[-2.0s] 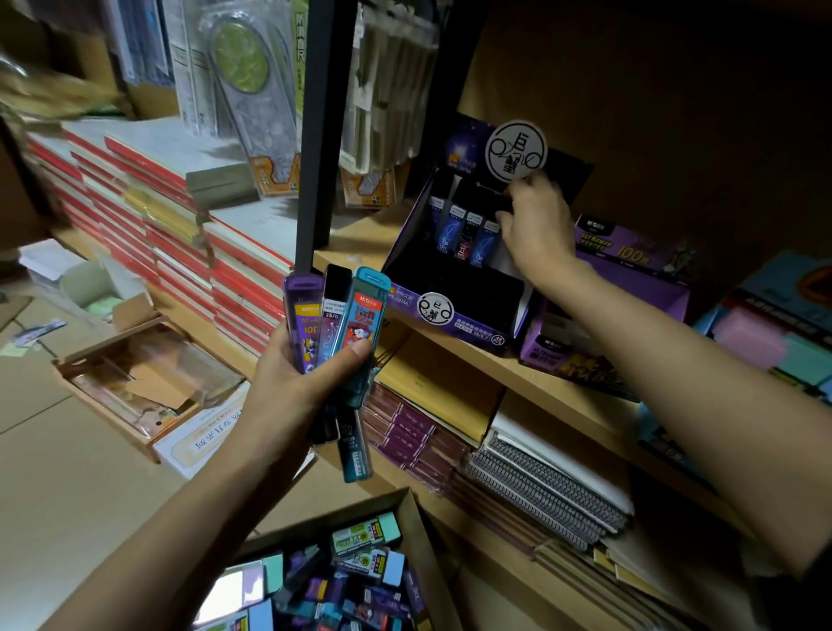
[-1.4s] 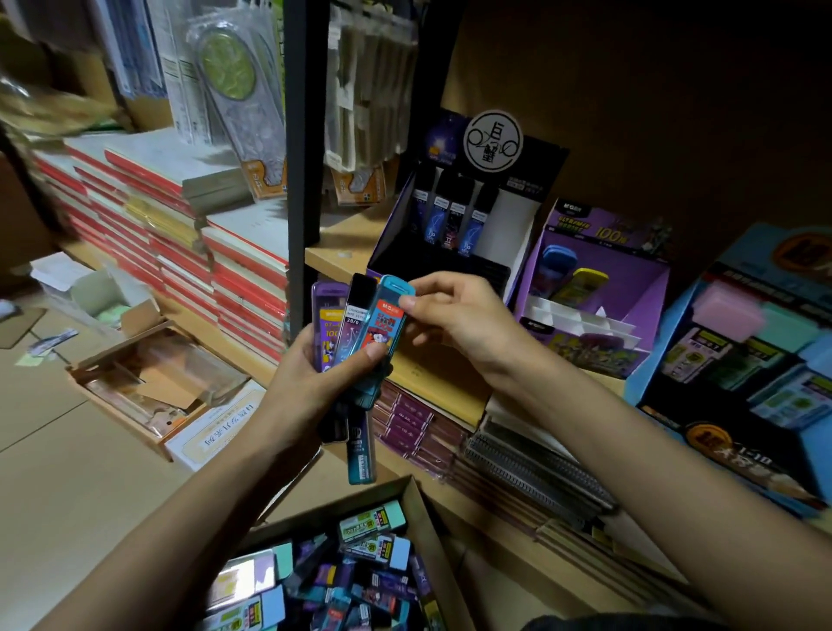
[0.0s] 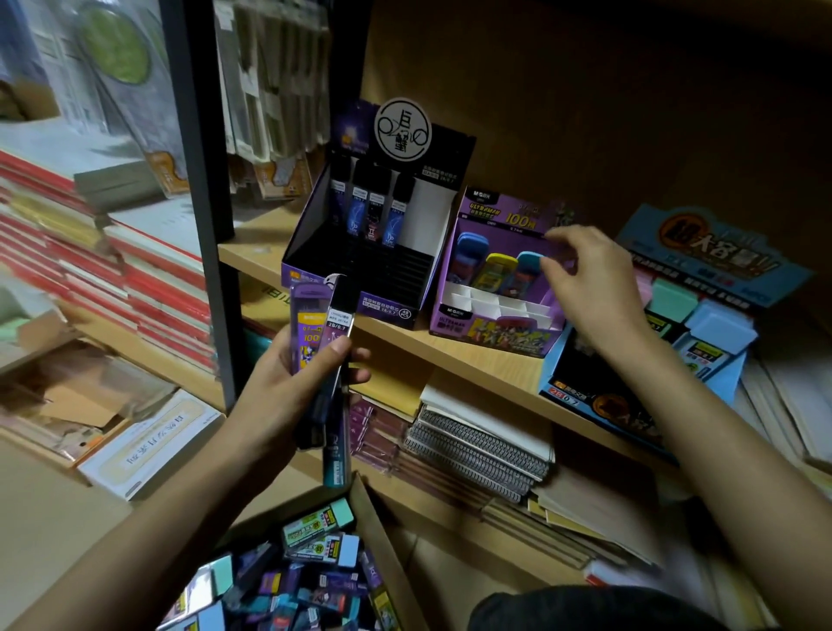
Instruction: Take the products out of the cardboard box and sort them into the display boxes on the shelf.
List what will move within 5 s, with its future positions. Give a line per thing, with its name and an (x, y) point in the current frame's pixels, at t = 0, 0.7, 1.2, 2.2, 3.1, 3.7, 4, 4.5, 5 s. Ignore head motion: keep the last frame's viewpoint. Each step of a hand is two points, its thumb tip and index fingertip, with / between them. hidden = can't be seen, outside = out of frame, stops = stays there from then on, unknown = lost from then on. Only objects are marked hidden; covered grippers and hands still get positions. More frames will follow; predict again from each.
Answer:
slim purple-teal lead case with black cap: (335, 446) (338, 380) (362, 344) (411, 220) stops
slim pink-blue lead case with black cap: (337, 336) (279, 330) (325, 348) (285, 320) (289, 316) (345, 345) (389, 240) (425, 220) (428, 227)
purple lead case with yellow label: (309, 332) (248, 318) (295, 340) (254, 306) (256, 306) (317, 340) (282, 317) (271, 316) (279, 316)
left hand: (343, 341)/(348, 324) (293, 322)/(309, 309) (338, 363)/(330, 336) (293, 316)/(296, 309) (297, 319)/(299, 310) (356, 358)/(359, 351) (291, 313)/(314, 316) (280, 302)/(300, 308) (286, 305)/(308, 307)
right hand: (545, 256)/(544, 231) (333, 381)/(331, 361) (366, 321)/(373, 312) (406, 191)/(411, 172) (425, 188)/(425, 170) (366, 312)/(365, 307) (424, 202)/(432, 190) (429, 188)/(430, 177) (444, 194)/(440, 181)

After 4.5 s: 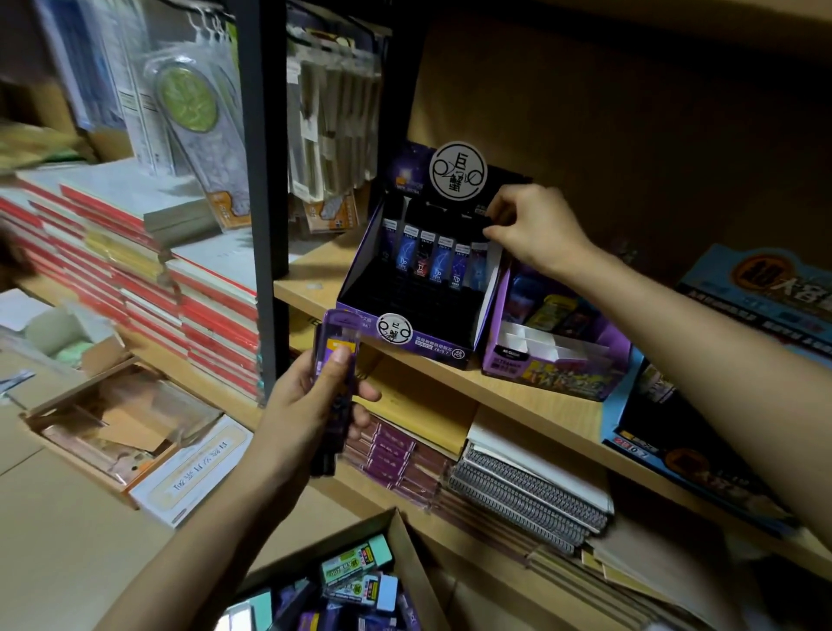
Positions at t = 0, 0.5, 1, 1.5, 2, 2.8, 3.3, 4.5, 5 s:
purple lead case with yellow label: (338, 364) (345, 365) (374, 372) (623, 318) (624, 312) (610, 333) stops
slim dark teal lead case with black cap: hidden (326, 420) (347, 427) (406, 429) (408, 433) (428, 374) (398, 219) (388, 235) (386, 239)
left hand: (345, 349)/(361, 352) (351, 352)/(367, 351) (382, 362)/(399, 357) (440, 385)/(454, 391) (438, 392)/(451, 413) (459, 352)/(464, 355) (374, 317)/(342, 271) (335, 324)/(321, 291) (291, 582)/(288, 569)
right hand: (484, 227)/(484, 216) (496, 231)/(492, 219) (390, 330)/(389, 326) (645, 290)/(664, 273) (628, 290)/(632, 275) (448, 327)/(435, 313) (410, 174)/(408, 171) (397, 214)/(391, 180) (382, 506)/(377, 494)

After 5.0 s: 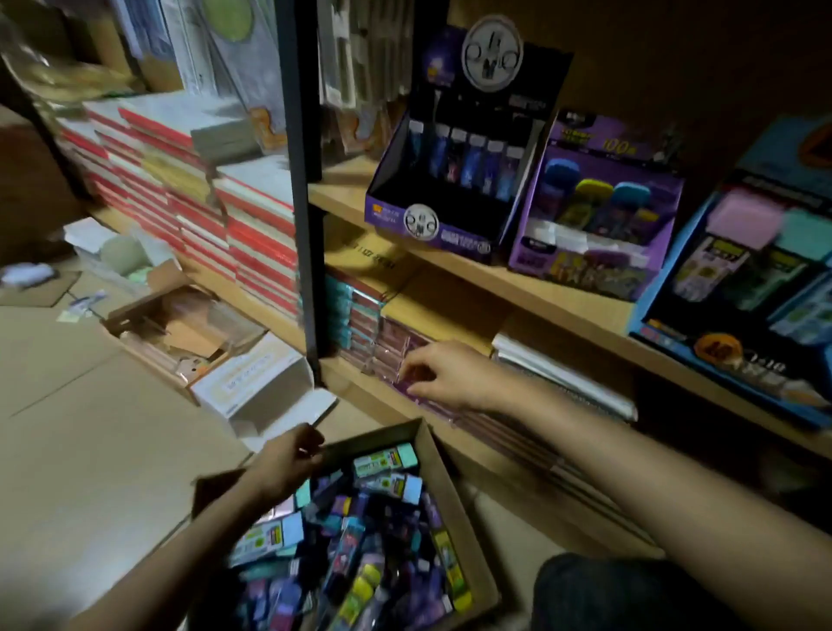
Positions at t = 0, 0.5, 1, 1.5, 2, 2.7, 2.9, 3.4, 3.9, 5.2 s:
slim dark red lead case with black cap: hidden (381, 602) (369, 603) (380, 582) (412, 489) (442, 149) (459, 110) (437, 133) (428, 146) (431, 146)
yellow lead case: (356, 601) (356, 601) (356, 601) (357, 590) (394, 488) (331, 278) (318, 267) (299, 251) (301, 251) (593, 195)
yellow lead case: (369, 575) (369, 575) (369, 575) (359, 545) (399, 447) (331, 218) (318, 198) (296, 181) (299, 180) (462, 266)
slim purple lead case with black cap: hidden hidden (325, 621) (335, 587) (371, 489) (294, 287) (279, 271) (261, 254) (264, 256) (421, 291)
left hand: (324, 455)/(322, 446) outside/(320, 627) outside/(337, 626) (356, 594)/(353, 593) (398, 503)/(399, 499) (324, 285)/(335, 272) (306, 270)/(314, 258) (289, 255)/(299, 239) (291, 254)/(303, 237) (457, 301)/(453, 295)
right hand: (404, 388)/(400, 380) (413, 596)/(408, 568) (362, 600)/(367, 569) (375, 564)/(381, 551) (410, 469)/(410, 454) (459, 123)/(454, 119) (467, 71)/(469, 70) (435, 97)/(443, 91) (433, 115)/(443, 91) (636, 167)/(646, 147)

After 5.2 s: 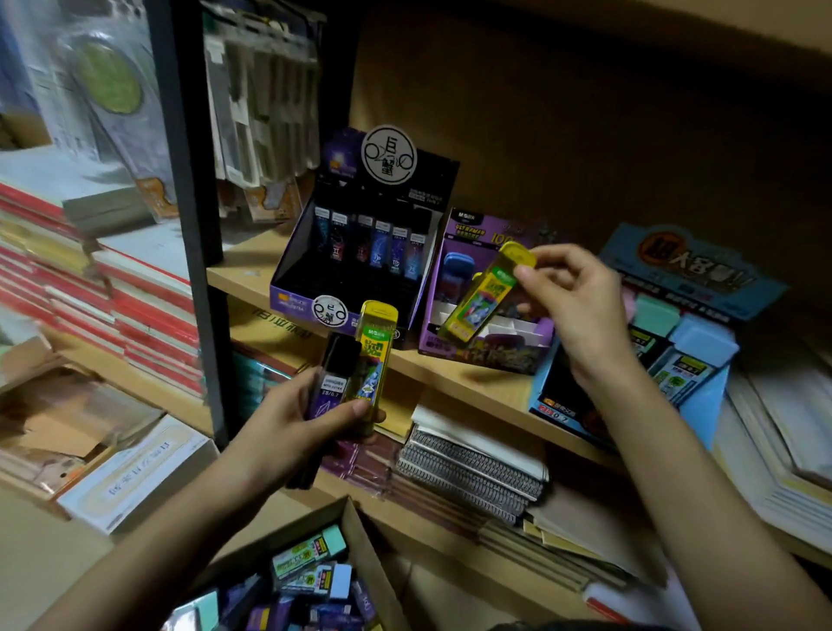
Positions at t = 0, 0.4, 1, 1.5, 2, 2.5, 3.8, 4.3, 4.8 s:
yellow lead case: (485, 294) (487, 274) stops
yellow lead case: (370, 364) (362, 358) (405, 354) (503, 263) (482, 286) stops
slim purple lead case with black cap: (328, 397) (320, 391) (358, 394) (337, 389) (351, 386) (348, 354) (357, 240) stops
slim turquoise lead case with black cap: hidden hidden hidden hidden (336, 423) (307, 374) (259, 349) (380, 231) (374, 244)
left hand: (366, 406)/(363, 396) (355, 399)/(358, 384) (394, 404)/(396, 388) (378, 386)/(370, 394) (374, 380)/(380, 375) (322, 336)/(342, 342) (265, 310)/(283, 316) (341, 313)/(332, 279) (326, 325)/(327, 289)
right hand: (517, 270)/(523, 257) (503, 255)/(507, 241) (424, 327)/(421, 307) (534, 235)/(541, 222) (495, 273)/(500, 259) (365, 297)/(364, 289) (328, 191)/(339, 192) (392, 183)/(392, 171) (377, 205)/(378, 190)

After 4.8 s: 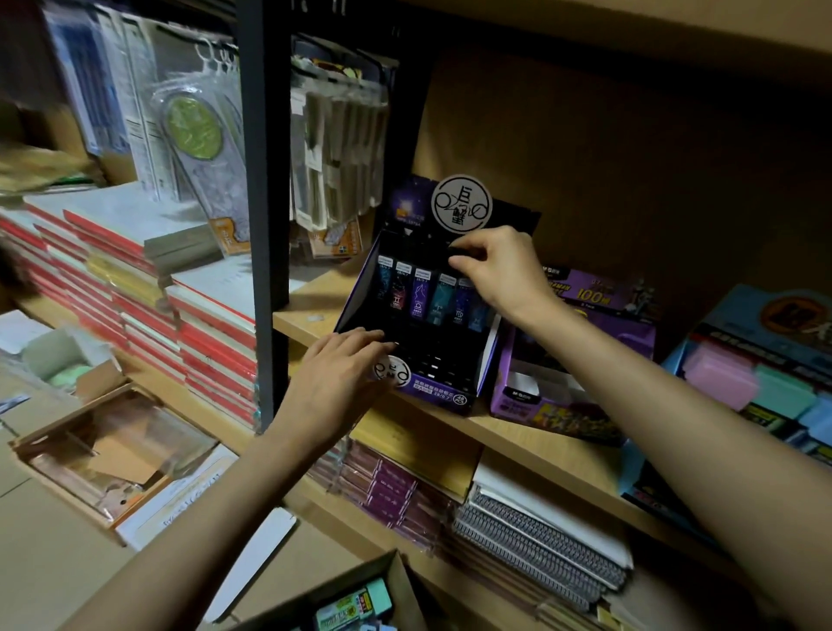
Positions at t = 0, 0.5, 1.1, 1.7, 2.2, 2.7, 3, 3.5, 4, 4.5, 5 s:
left hand: (391, 381)/(393, 340) (389, 380)/(389, 337) outside outside outside outside outside outside outside outside outside
right hand: (450, 255)/(451, 238) (448, 261)/(446, 230) outside outside outside outside outside outside outside outside outside/(334, 628)

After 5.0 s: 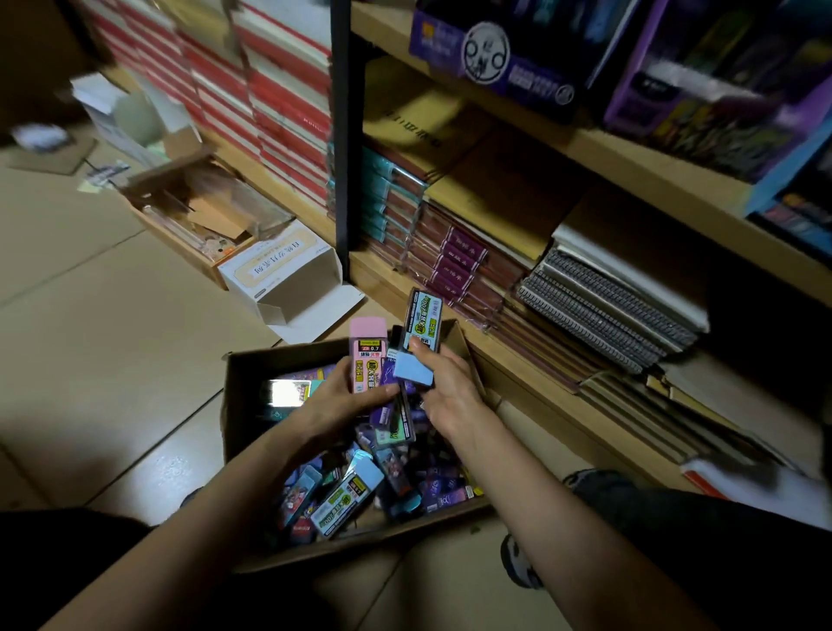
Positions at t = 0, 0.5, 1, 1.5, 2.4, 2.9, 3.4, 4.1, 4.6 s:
wide lead case with light blue cap: (419, 336) (488, 218) outside outside outside outside outside stops
wide lead case with pink cap: (368, 360) (344, 122) outside outside outside outside outside outside outside
wide lead case with mint green cap: (398, 414) (385, 254) (389, 132) (473, 102) (564, 179) (591, 192) (567, 227) (454, 134) (454, 131)
slim violet lead case with black cap: (387, 381) (370, 187) (371, 41) (463, 11) (573, 95) (609, 104) (598, 129) outside outside
left hand: (396, 391)/(381, 363) (378, 204)/(374, 182) (377, 68)/(369, 31) (472, 41)/(459, 8) (575, 125)/(563, 82) (594, 143)/(594, 95) (598, 155)/(591, 117) (436, 24)/(456, 36) (431, 22)/(449, 44)
right hand: (405, 342)/(402, 340) (494, 237)/(478, 221) outside outside outside outside (574, 113)/(602, 100) outside outside

